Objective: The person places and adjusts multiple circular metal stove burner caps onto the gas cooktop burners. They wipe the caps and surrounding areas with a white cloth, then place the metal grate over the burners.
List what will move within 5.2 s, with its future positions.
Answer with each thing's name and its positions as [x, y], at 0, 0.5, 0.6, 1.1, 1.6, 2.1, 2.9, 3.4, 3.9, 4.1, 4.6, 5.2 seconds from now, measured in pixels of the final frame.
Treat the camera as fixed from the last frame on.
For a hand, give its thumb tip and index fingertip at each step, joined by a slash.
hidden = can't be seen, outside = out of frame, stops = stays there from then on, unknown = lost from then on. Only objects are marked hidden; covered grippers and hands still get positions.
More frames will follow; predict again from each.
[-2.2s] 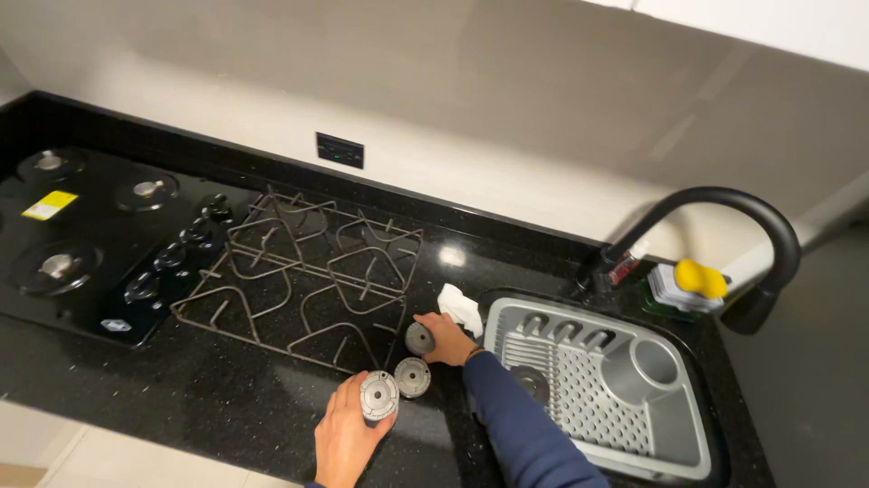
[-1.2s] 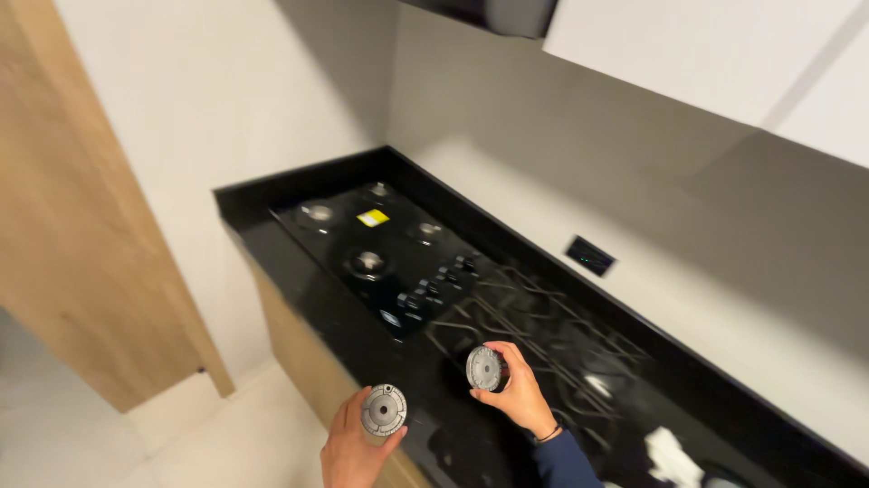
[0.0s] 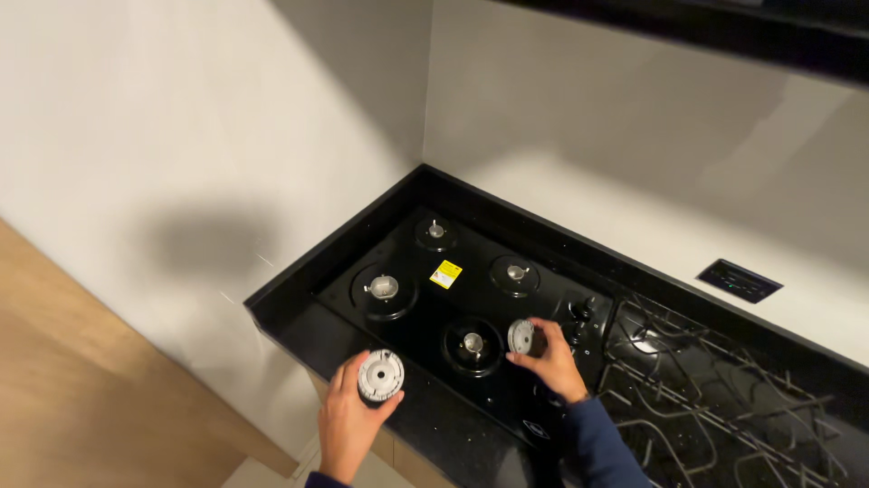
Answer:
small round silver burner cap: [380, 375] [382, 314] [380, 307] [361, 285] [389, 273] [432, 236] [443, 233] [439, 233] [450, 226] [450, 225] [443, 229] [443, 239]
small round silver burner cap: [521, 336] [513, 338] [511, 342] [509, 341] [504, 330] stops
left hand: [398, 394]/[367, 355] [394, 333]/[374, 295] [391, 327]/[373, 288] [368, 306]/[358, 269] [385, 290]/[379, 264] [423, 252]/[431, 222] [434, 248]/[442, 224] [431, 248]/[437, 220] [434, 244]/[440, 223] [430, 239]/[439, 222] [430, 237]/[439, 225] [429, 236]/[445, 230]
right hand: [510, 356]/[527, 321] [510, 360]/[516, 323] [507, 365]/[515, 326] [505, 366]/[520, 324] [378, 284]/[403, 269] [415, 245]/[446, 228] [429, 235]/[455, 227] [425, 236]/[452, 227] [451, 214]/[455, 229] [448, 214]/[456, 229] [426, 224]/[448, 224] [426, 239]/[454, 231]

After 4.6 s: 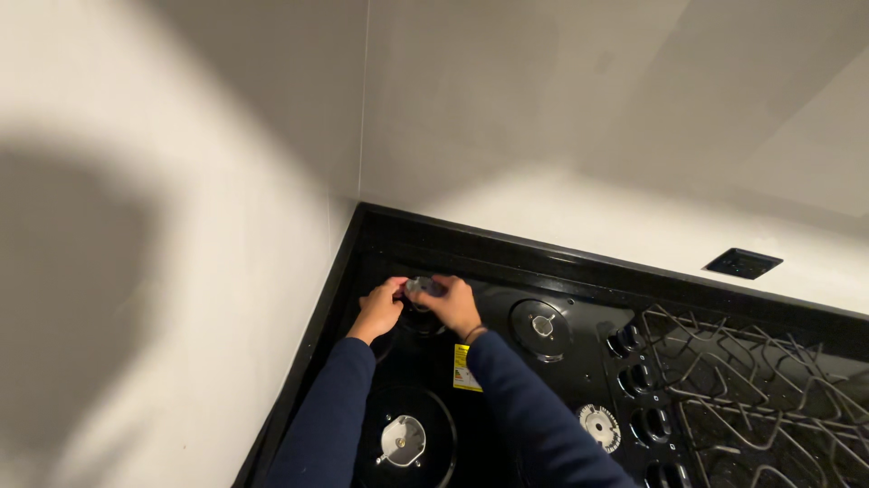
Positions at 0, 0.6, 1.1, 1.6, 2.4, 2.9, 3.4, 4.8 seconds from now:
small round silver burner cap: [599, 428] [599, 428] [599, 428] [597, 431] [595, 436] [606, 399] [565, 331] [550, 319]
left hand: [401, 301]/[405, 279] [398, 299]/[415, 283] [401, 298]/[412, 287] [460, 310]/[460, 283] [604, 463]/[563, 402] [593, 426]/[586, 363] [556, 351]/[544, 308] [546, 337]/[527, 305]
right hand: [410, 295]/[430, 281] [408, 312]/[435, 285] [409, 315]/[436, 287] [512, 303]/[530, 285] [589, 446]/[598, 419] [601, 400]/[598, 403] [560, 349]/[563, 337] [551, 405]/[551, 398]

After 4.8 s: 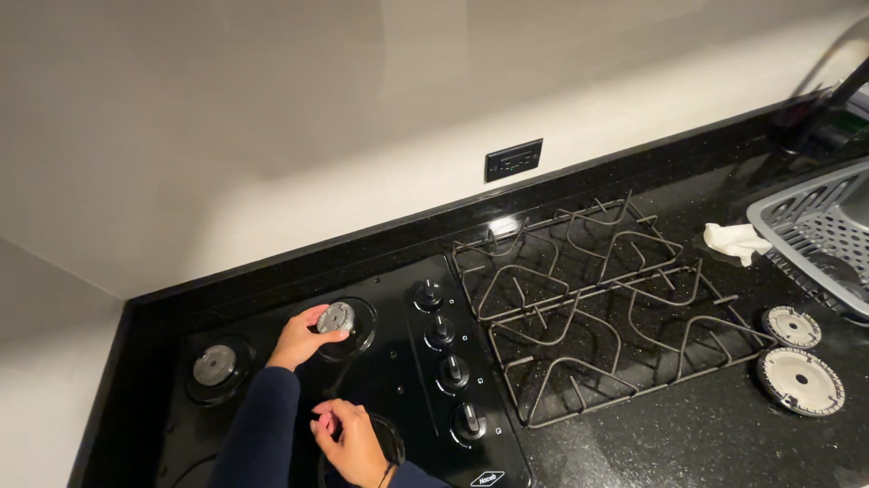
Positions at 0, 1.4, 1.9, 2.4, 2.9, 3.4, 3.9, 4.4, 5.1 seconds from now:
small round silver burner cap: [335, 320] [343, 324] [350, 309] [331, 308] [336, 310] [332, 303] [332, 310] [335, 314] [351, 309]
left hand: [346, 335]/[331, 308] [357, 345]/[344, 305] [363, 326]/[348, 291] [349, 323]/[336, 292] [342, 307]/[335, 293] [351, 320]/[336, 290] [346, 331]/[328, 292] [350, 333]/[332, 296] [364, 325]/[336, 299]
right hand: [313, 421]/[314, 414] [358, 362]/[361, 352] [368, 303]/[369, 299] [211, 487]/outside [355, 428]/[348, 432] [401, 477]/[395, 479] unknown

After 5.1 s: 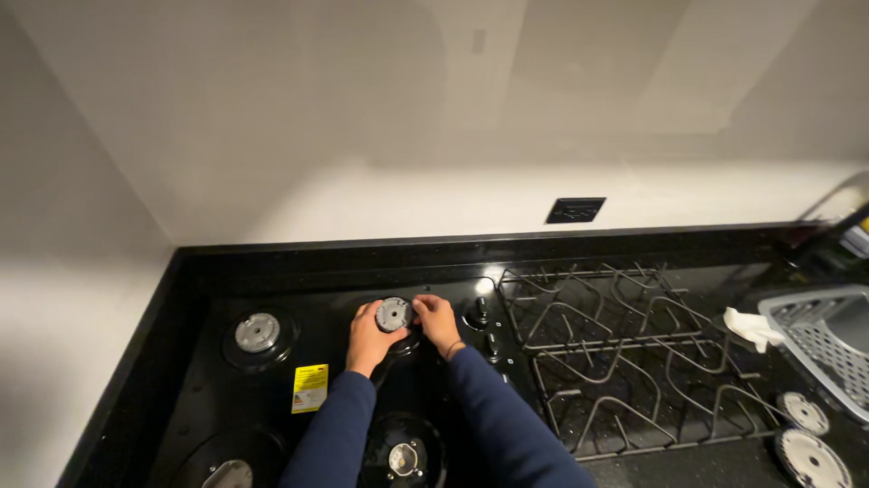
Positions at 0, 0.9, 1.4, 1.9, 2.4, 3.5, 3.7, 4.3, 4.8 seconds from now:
right hand: [413, 299]/[414, 298] [403, 318]/[405, 305] [398, 326]/[404, 315] [404, 321]/[409, 309] stops

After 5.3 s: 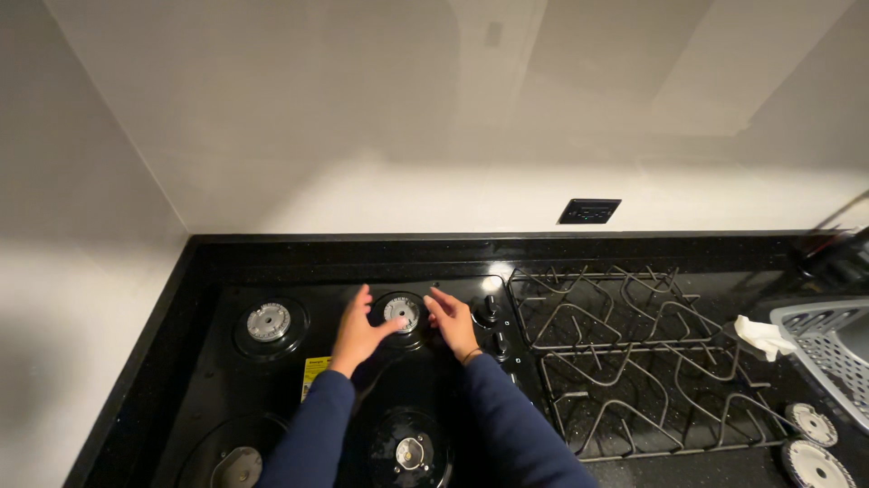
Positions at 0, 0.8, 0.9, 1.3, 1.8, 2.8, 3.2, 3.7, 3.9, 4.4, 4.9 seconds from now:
small round silver burner cap: [812, 423] [812, 423] [812, 423] [812, 423] [812, 423] [789, 405] [811, 382] [686, 462] outside outside [399, 454]
left hand: [403, 320]/[366, 288] [507, 370]/[506, 358] [543, 379]/[539, 362] [724, 433]/[716, 414] [849, 465]/[823, 431] [808, 429]/[777, 386] [835, 408]/[793, 358] outside/[664, 444] outside outside [392, 447]/[370, 434]
right hand: [425, 300]/[430, 290] [572, 376]/[576, 360] [612, 395]/[617, 378] [814, 474]/[822, 457] outside [792, 409]/[786, 405] [814, 381]/[801, 373] [684, 445]/[668, 436] outside outside [415, 436]/[413, 428]

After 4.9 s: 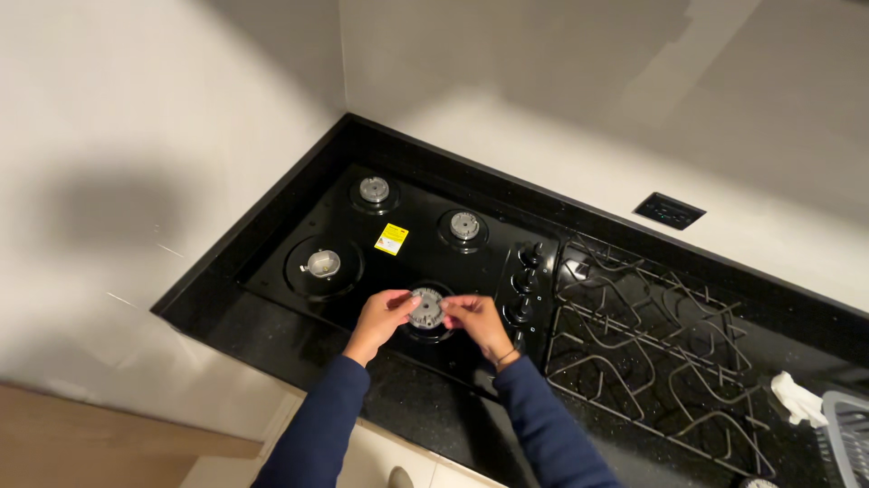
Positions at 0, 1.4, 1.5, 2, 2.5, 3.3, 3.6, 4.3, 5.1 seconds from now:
large round silver burner cap: [760, 484] [760, 484] [760, 484] [760, 484] [760, 484] [760, 484] [760, 484] outside [610, 386]
left hand: [422, 298]/[411, 289] [422, 313]/[411, 294] [422, 313]/[410, 294] [414, 309]/[405, 298] [409, 305]/[402, 296] [641, 439]/[641, 429] outside/[722, 473] outside/[744, 475] [607, 415]/[582, 361]
right hand: [441, 304]/[441, 301] [436, 300]/[436, 294] [436, 300]/[436, 295] [434, 299]/[433, 295] [437, 299]/[437, 294] [670, 448]/[674, 441] outside outside [624, 399]/[624, 384]

